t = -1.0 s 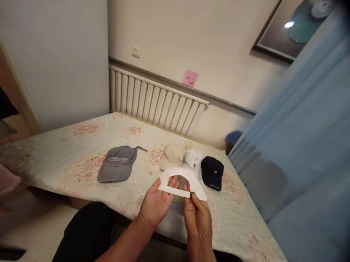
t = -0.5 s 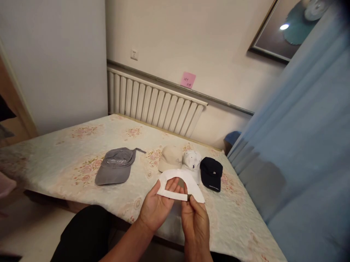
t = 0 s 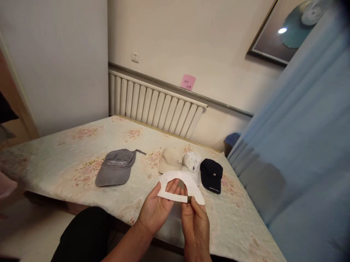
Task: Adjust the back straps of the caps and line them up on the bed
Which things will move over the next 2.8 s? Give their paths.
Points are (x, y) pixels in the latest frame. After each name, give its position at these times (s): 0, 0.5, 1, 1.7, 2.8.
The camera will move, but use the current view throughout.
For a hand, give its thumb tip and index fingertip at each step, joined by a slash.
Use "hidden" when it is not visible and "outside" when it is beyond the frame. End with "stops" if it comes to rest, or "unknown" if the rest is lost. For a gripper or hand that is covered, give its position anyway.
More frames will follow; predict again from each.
white cap with metal buckle: (182, 184) (176, 184) (171, 185) (171, 184) (173, 189)
left hand: (161, 183)/(171, 178) (177, 198)/(177, 183) (180, 196)/(179, 197) (177, 194)/(175, 200) (171, 189)/(177, 184)
right hand: (192, 195)/(194, 185) (185, 194)/(182, 185) (180, 194)/(176, 187) (189, 191)/(186, 186) (189, 193)/(184, 188)

